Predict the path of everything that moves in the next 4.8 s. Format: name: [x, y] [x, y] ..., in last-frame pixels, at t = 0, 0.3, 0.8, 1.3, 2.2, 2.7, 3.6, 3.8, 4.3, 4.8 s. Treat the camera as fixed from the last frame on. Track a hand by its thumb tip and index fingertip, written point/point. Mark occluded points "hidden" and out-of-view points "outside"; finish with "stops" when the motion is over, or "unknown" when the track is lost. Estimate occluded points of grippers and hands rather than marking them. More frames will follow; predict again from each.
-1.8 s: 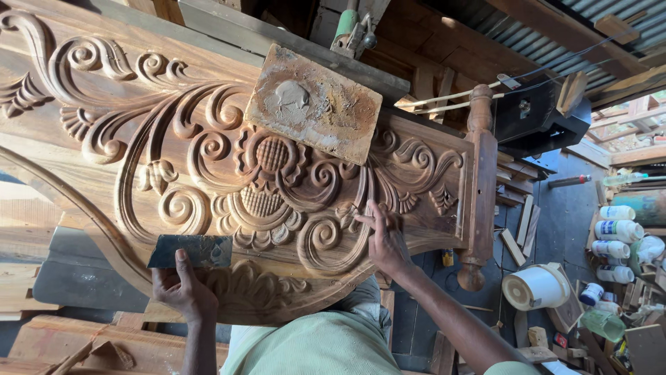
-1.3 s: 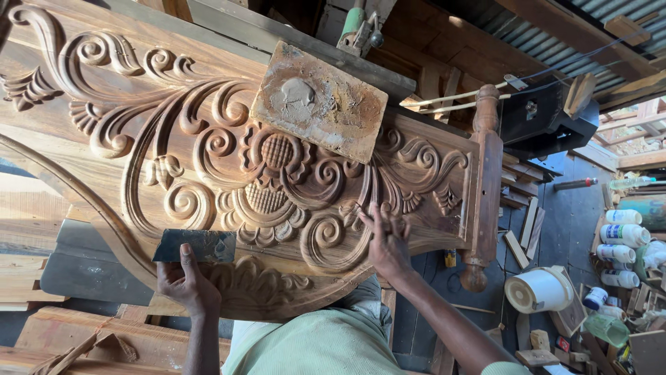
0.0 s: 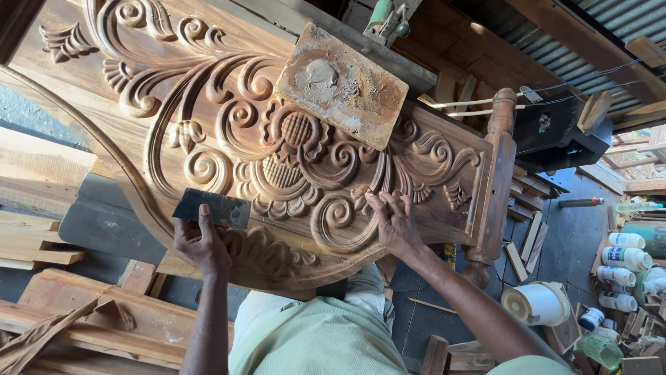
blue metal putty scraper: [212, 209] [213, 211] [210, 210] [207, 212] [206, 212] [207, 214] [199, 224] stops
left hand: [203, 207]/[202, 208] [203, 208]/[203, 210] [198, 205]/[200, 204] [195, 205]/[198, 204] [196, 208]/[197, 206] [195, 207]/[196, 208] [190, 219]/[191, 223] stops
right hand: [383, 213]/[370, 194] [391, 206]/[376, 191] [390, 212]/[368, 193] [383, 213]/[375, 186] [384, 204]/[378, 184] [380, 208]/[368, 189] [381, 198]/[369, 175] [375, 208]/[355, 198] [378, 202]/[356, 197] [374, 195]/[355, 198]

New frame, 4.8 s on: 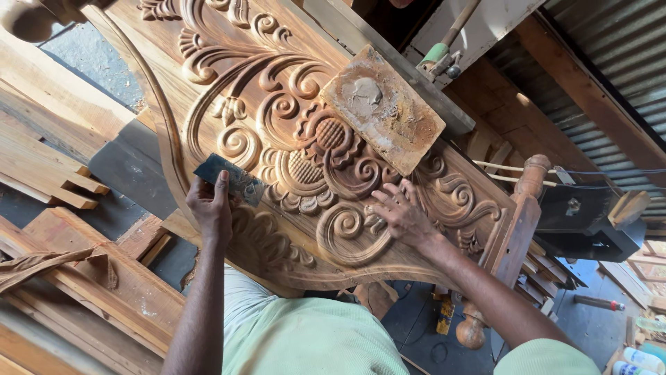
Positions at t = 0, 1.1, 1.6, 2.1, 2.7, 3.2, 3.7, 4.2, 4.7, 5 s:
right hand: [394, 208]/[375, 206] [392, 222]/[382, 208] [401, 226]/[384, 209] [379, 231]/[387, 197] [371, 232]/[372, 211] [386, 223]/[390, 207] [390, 230]/[395, 215] [392, 230]/[386, 211] [394, 226]/[394, 203] [383, 235]/[394, 201]

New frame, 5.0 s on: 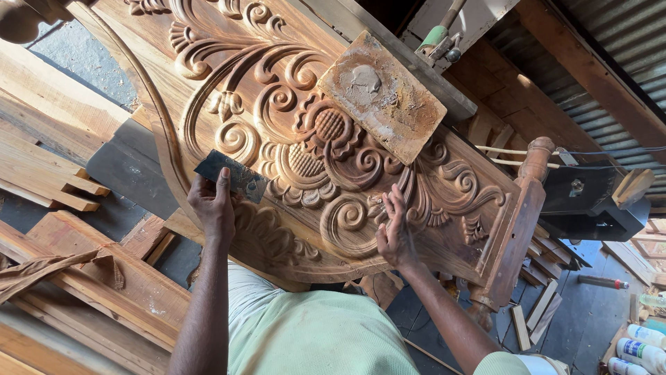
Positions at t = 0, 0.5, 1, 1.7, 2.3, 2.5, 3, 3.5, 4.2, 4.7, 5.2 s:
right hand: [386, 226]/[396, 192] [395, 219]/[415, 192] [376, 219]/[370, 194] [397, 193]/[405, 166] [391, 208]/[389, 184] [391, 212]/[379, 195] [383, 212]/[372, 206] [375, 213]/[383, 179] [396, 215]/[405, 180] [368, 214]/[382, 183] [376, 209]/[389, 186]

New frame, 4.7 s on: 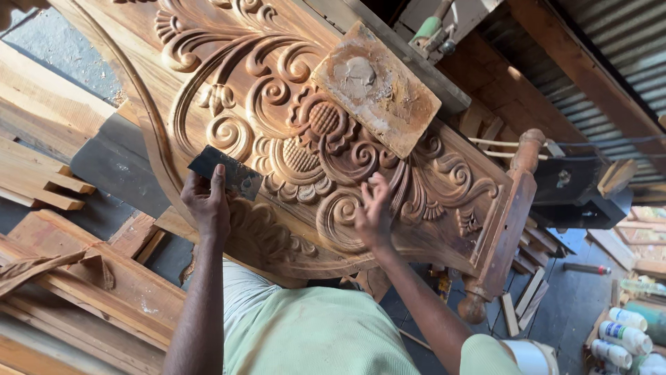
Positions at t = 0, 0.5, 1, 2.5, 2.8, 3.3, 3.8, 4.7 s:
right hand: [363, 211]/[376, 179] [371, 205]/[383, 182] [375, 207]/[366, 189] [385, 202]/[400, 171] [370, 210]/[379, 178] [384, 202]/[383, 176] [371, 209]/[373, 173] [386, 206]/[369, 184]

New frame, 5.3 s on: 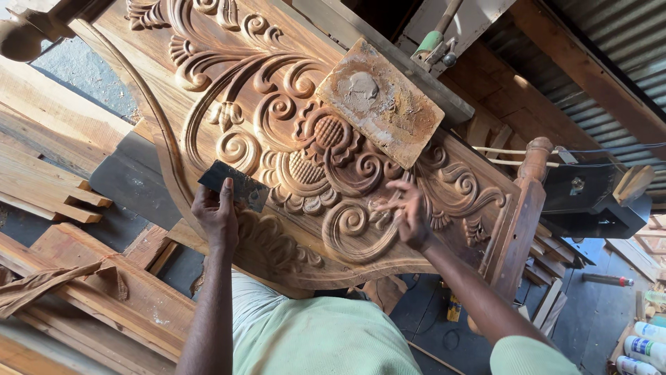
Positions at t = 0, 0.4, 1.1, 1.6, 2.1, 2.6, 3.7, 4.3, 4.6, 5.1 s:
left hand: [227, 178]/[226, 185] [227, 177]/[226, 181] [230, 179]/[229, 186] [231, 181]/[230, 181] [221, 174]/[224, 174] [221, 176]/[224, 180] [220, 177]/[221, 175] stops
right hand: [398, 207]/[399, 182] [404, 216]/[405, 191] [400, 235]/[391, 221] [378, 215]/[366, 185] [359, 205]/[355, 178] [366, 197]/[359, 176] [361, 222]/[353, 195] [369, 219]/[357, 187] [371, 199]/[362, 176] [370, 196]/[356, 178]

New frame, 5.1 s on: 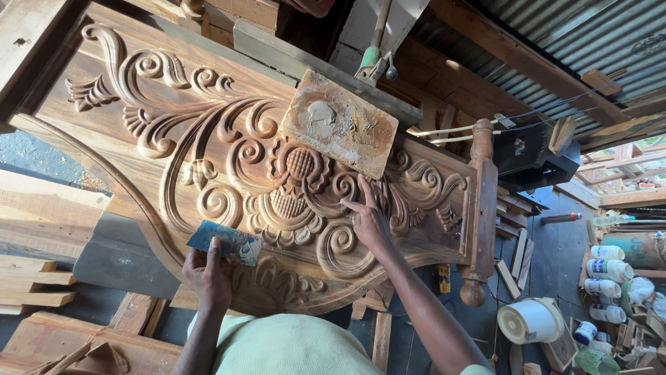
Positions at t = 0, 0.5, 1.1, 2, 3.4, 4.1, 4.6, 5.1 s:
right hand: [358, 215]/[341, 203] [365, 209]/[347, 203] [361, 213]/[341, 205] [369, 206]/[355, 185] [360, 204]/[345, 203] [362, 207]/[346, 202] [355, 218]/[339, 212] [360, 217]/[342, 207]

